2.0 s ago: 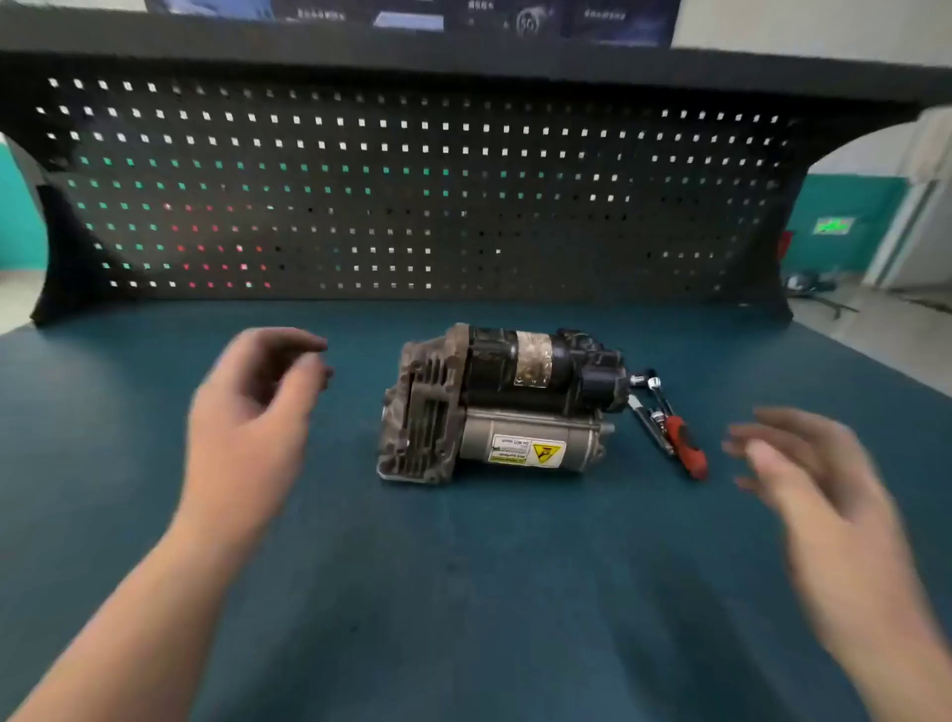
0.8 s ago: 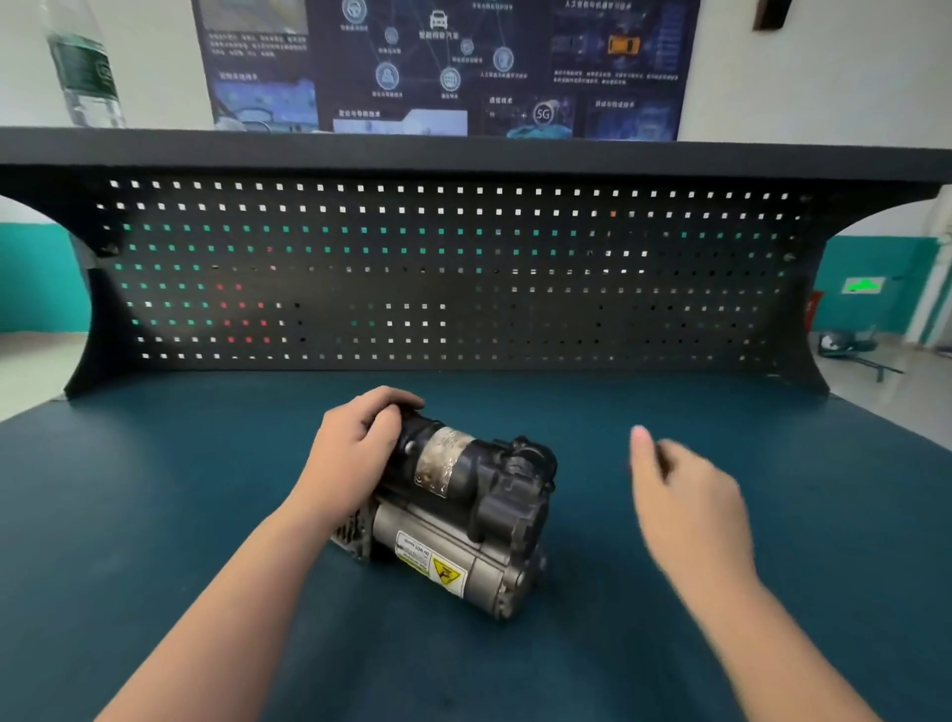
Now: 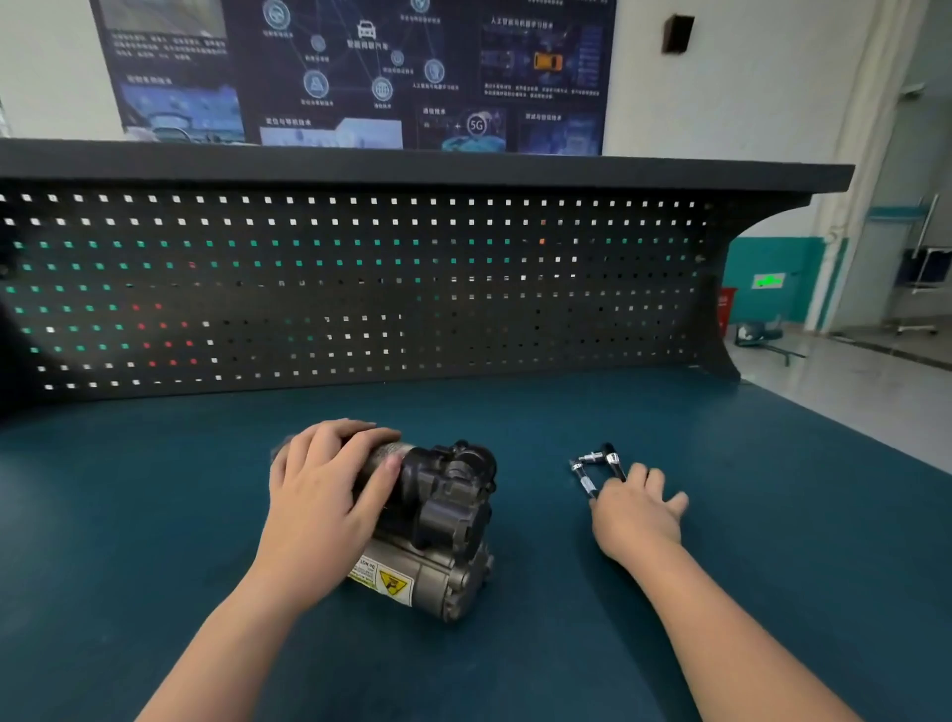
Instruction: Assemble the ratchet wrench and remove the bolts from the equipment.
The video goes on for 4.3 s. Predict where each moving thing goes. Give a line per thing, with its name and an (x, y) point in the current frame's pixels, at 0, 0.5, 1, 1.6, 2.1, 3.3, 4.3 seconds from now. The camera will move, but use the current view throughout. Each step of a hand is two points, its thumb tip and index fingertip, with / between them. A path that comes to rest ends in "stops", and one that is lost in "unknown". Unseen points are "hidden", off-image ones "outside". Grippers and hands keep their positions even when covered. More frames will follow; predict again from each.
black and silver air compressor: (409, 524) (410, 523) (404, 524) (392, 512) stops
red-handled ratchet wrench: (614, 467) (632, 476) (622, 453) (620, 523) (643, 524) (662, 534) (645, 566)
chrome extension bar: (586, 481) (586, 481) (586, 481) (586, 481) hidden hidden (670, 526)
chrome bit socket: (592, 457) (603, 441) (577, 363) (580, 411) (589, 413) (636, 465) (606, 514)
left hand: (392, 455)/(399, 435) (395, 456)/(399, 434) (360, 461)/(381, 410) (571, 415)/(574, 420) (562, 410)/(575, 416) (510, 516)/(479, 488) (620, 435)/(653, 441)
right hand: (600, 498)/(612, 488) (631, 491)/(640, 512) (604, 420)/(601, 445) (611, 392)/(575, 456) (610, 394)/(592, 449) (625, 450)/(633, 464) (597, 480)/(601, 497)

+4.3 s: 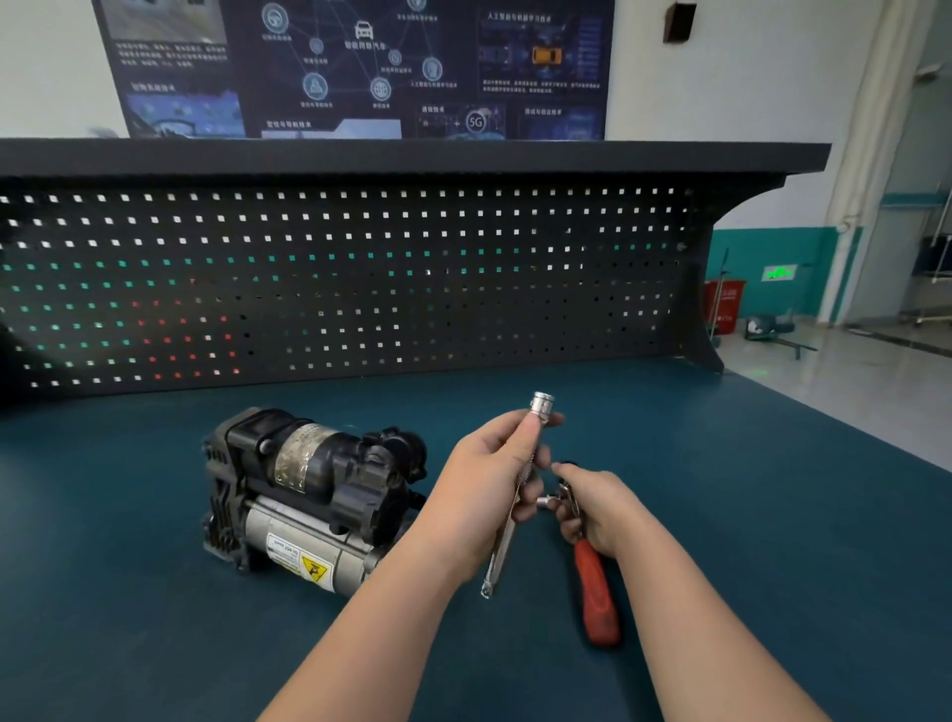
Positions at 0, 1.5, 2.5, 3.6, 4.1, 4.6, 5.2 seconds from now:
red-handled ratchet wrench: (586, 555) (645, 561) (692, 530) (754, 550) (739, 558) (725, 561) (765, 568)
chrome extension bar: (513, 499) (503, 482) (551, 471) (561, 453) (561, 462) (544, 474) (561, 489)
chrome bit socket: (546, 502) (530, 527) hidden (485, 495) (480, 491) (480, 495) (501, 520)
left hand: (539, 418)/(571, 423) (529, 490)/(551, 460) (492, 524)/(523, 460) (495, 493)/(494, 505) (488, 488)/(492, 498) (488, 490)/(487, 504) (513, 521)/(500, 532)
right hand: (551, 470)/(554, 487) (567, 450)/(575, 506) (604, 435)/(610, 440) (672, 395)/(623, 397) (653, 412)/(602, 412) (638, 419)/(587, 426) (663, 435)/(607, 440)

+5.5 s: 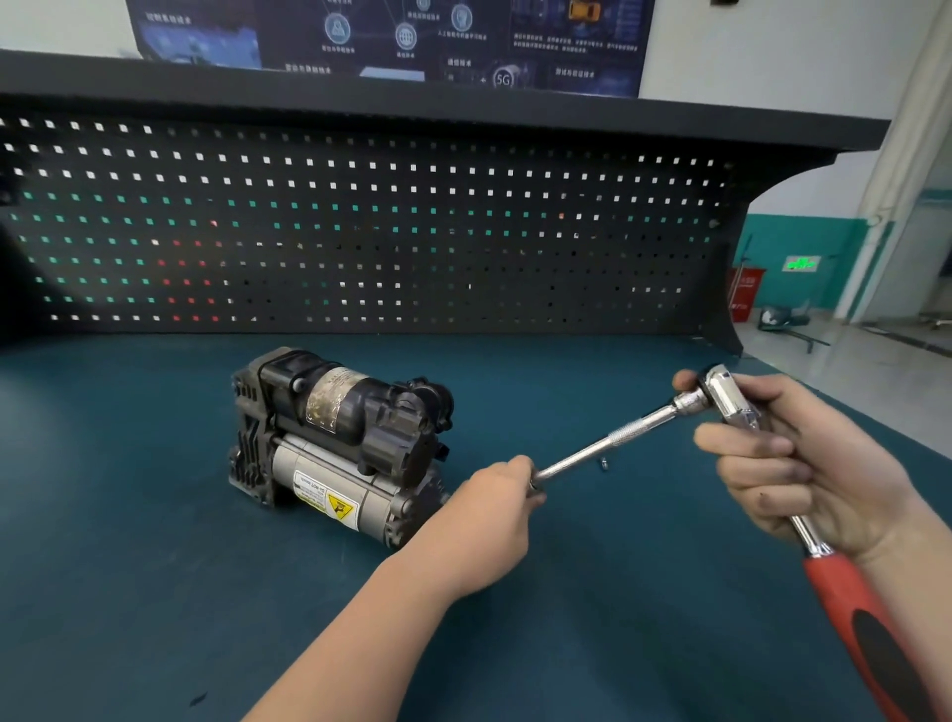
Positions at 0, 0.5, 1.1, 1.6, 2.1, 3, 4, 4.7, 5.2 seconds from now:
black and silver air compressor: (339, 447) (339, 447) (339, 447) (339, 447) (339, 447) (339, 447) (339, 447) (339, 447) (316, 440)
red-handled ratchet wrench: (814, 543) (736, 629) (468, 641) (458, 641) (456, 638) (498, 583) (458, 590) (424, 612) (476, 603)
chrome extension bar: (619, 436) (610, 418) (435, 459) (434, 456) (430, 451) (456, 440) (453, 455) (439, 471) (451, 445)
chrome bit socket: (533, 481) (445, 446) (320, 396) (323, 398) (319, 396) (309, 390) (294, 389) (287, 391) (298, 390)
left hand: (540, 486)/(531, 490) (504, 387)/(506, 352) (373, 404)/(395, 438) (374, 407)/(390, 436) (369, 405)/(386, 431) (452, 439)/(471, 423) (471, 461)/(483, 440) (453, 465)/(467, 441) (459, 487)/(464, 412)
right hand: (693, 398)/(642, 401) (760, 406)/(722, 480) (527, 461)/(485, 513) (527, 459)/(480, 509) (520, 452)/(486, 501) (460, 600)/(431, 640) (401, 584)/(392, 625) (357, 617)/(337, 655) (426, 580)/(412, 612)

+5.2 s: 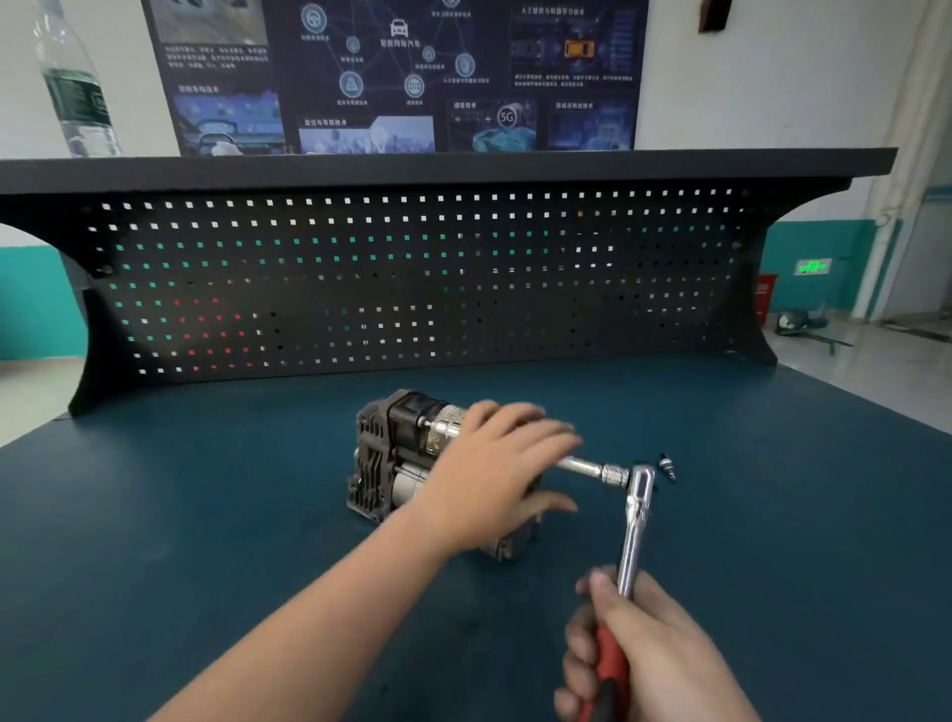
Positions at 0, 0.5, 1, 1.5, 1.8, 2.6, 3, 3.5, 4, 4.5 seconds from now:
black and silver air compressor: (424, 469) (413, 453) stops
red-handled ratchet wrench: (623, 592) (637, 505) (619, 497) (632, 503) (635, 497) (635, 489) (636, 497) (637, 494) (637, 506) (641, 499)
chrome extension bar: (574, 466) (541, 409) (575, 410) (573, 417) (573, 408) (571, 401) (573, 398) (573, 400) (573, 403) (573, 411)
chrome bit socket: (442, 427) (450, 417) (456, 409) (453, 409) (454, 407) (450, 400) (448, 408) stops
left hand: (581, 501)/(572, 438) (554, 452)/(518, 398) (571, 420)/(562, 420) (569, 426)/(556, 425) (574, 412)/(562, 410) (568, 401)/(558, 402) (567, 397)/(554, 404) (566, 405)/(553, 407) (567, 405)/(554, 407) (567, 417)/(551, 422)
right hand: (576, 577)/(571, 603) (621, 458)/(613, 479) (606, 466)/(591, 486) (612, 464)/(595, 491) (617, 456)/(601, 484) (606, 446)/(587, 480) (621, 404)/(614, 406) (606, 414)/(610, 418) (617, 421)/(605, 429) (609, 476)/(593, 473)

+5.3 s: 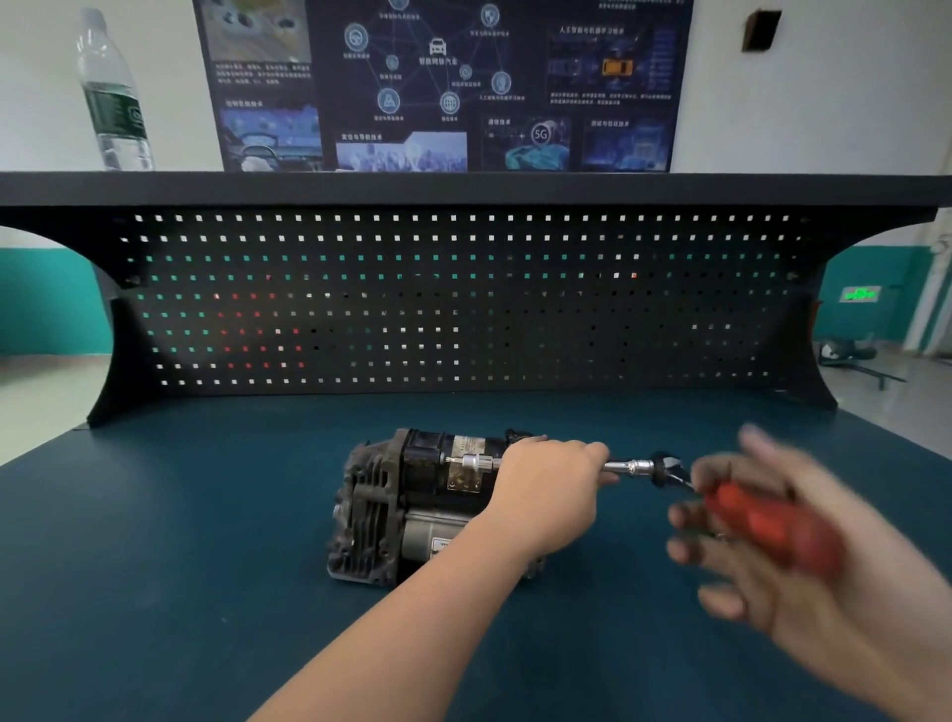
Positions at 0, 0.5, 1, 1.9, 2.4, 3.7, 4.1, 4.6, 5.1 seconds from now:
red-handled ratchet wrench: (736, 509) (731, 503) (735, 445) (693, 598) (721, 570) (694, 592) (690, 597) (784, 550) (695, 471)
chrome extension bar: (613, 467) (629, 473) (631, 476) (621, 467) (628, 447) (628, 476) (630, 491) (653, 442) (588, 504)
chrome bit socket: (473, 462) (473, 462) (473, 461) (475, 458) (475, 456) (473, 461) (474, 463) (508, 429) (487, 458)
left hand: (614, 462)/(594, 459) (631, 467)/(600, 465) (622, 476)/(601, 476) (628, 460)/(601, 453) (624, 445)/(610, 444) (633, 474)/(608, 478) (635, 488)/(618, 484) (716, 456)/(724, 436) (616, 521)/(649, 519)
right hand: (720, 471)/(687, 492) (695, 490)/(681, 507) (704, 382)/(709, 415) (693, 561)/(663, 611) (683, 548)/(670, 546) (665, 565)/(659, 600) (661, 608)/(657, 637) (701, 573)/(728, 595) (686, 407)/(680, 425)

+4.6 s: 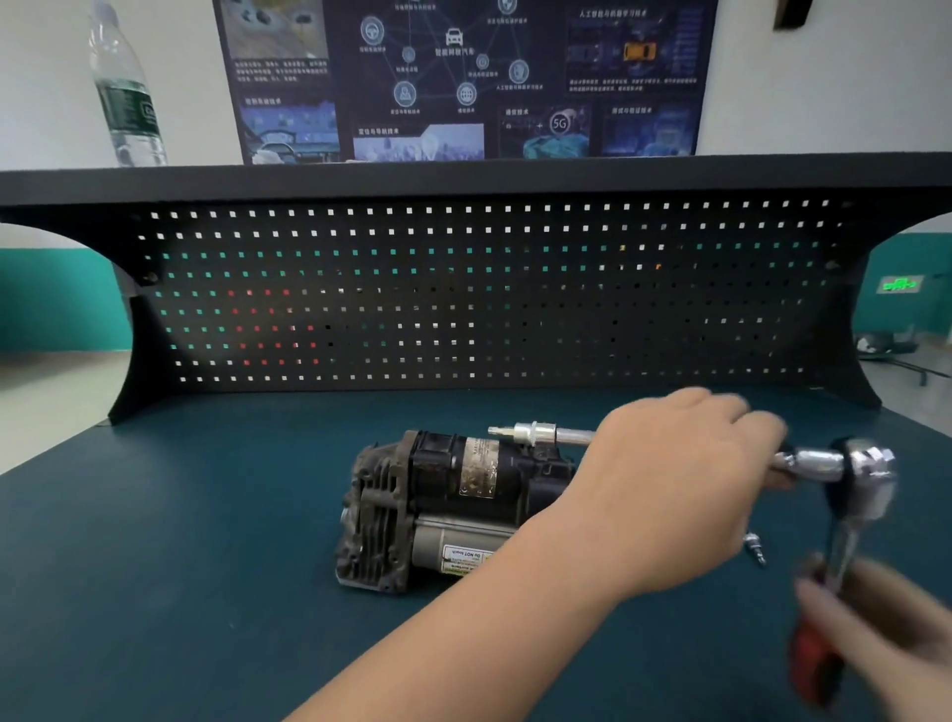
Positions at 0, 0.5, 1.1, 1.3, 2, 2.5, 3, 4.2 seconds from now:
red-handled ratchet wrench: (836, 573) (730, 480) (701, 440) (694, 444) (691, 391) (702, 395) (697, 398) (710, 395)
chrome extension bar: (684, 450) (611, 514) (593, 503) (590, 501) (592, 489) (596, 484) (595, 490) (595, 492)
chrome bit socket: (524, 433) (501, 463) (482, 474) stops
left hand: (760, 469)/(769, 447) (642, 535)/(679, 533) (620, 522)/(659, 506) (619, 521)/(654, 508) (640, 508)/(649, 499) (659, 488)/(643, 494) (661, 491)/(633, 493) (640, 499)/(631, 496)
right hand: (738, 596)/(769, 620) (719, 409)/(713, 429) (687, 383)/(685, 396) (684, 386)/(681, 400) (692, 330)/(673, 337) (689, 333)/(674, 345) (690, 334)/(659, 326) (720, 302)/(679, 325)

